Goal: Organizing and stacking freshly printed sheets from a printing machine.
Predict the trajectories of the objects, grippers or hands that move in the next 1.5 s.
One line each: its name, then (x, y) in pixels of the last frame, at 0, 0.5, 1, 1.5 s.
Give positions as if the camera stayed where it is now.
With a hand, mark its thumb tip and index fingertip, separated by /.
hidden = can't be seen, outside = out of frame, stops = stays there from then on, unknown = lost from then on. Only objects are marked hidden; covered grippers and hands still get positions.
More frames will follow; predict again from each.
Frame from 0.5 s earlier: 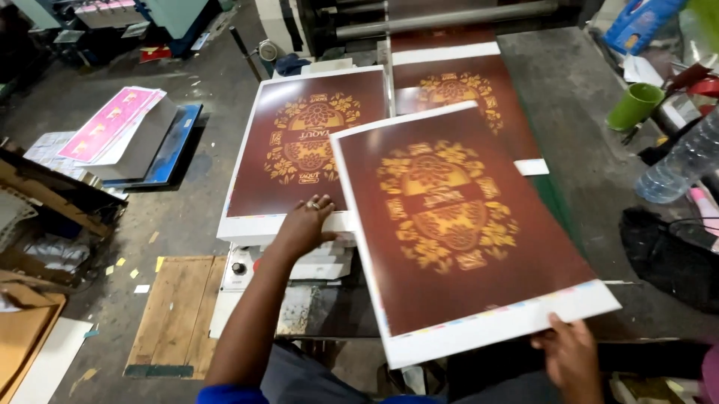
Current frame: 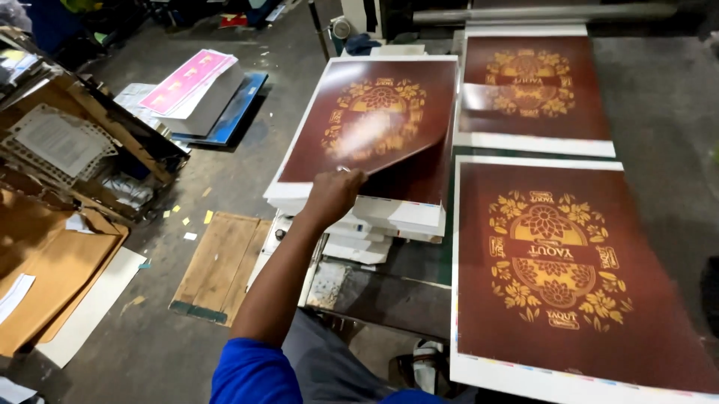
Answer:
maroon printed sheet with gold floral design: (550, 255) (543, 186) (574, 119) (574, 119)
maroon printed sheet with gold floral design: (374, 120) (377, 140) (393, 160) (460, 195)
left hand: (365, 185)/(364, 184) (375, 228)/(376, 220) (420, 273)/(420, 259) (409, 223)/(403, 215)
right hand: (657, 365)/(658, 347) (597, 302)/(598, 295) (517, 297)/(517, 280) (562, 318)/(561, 310)

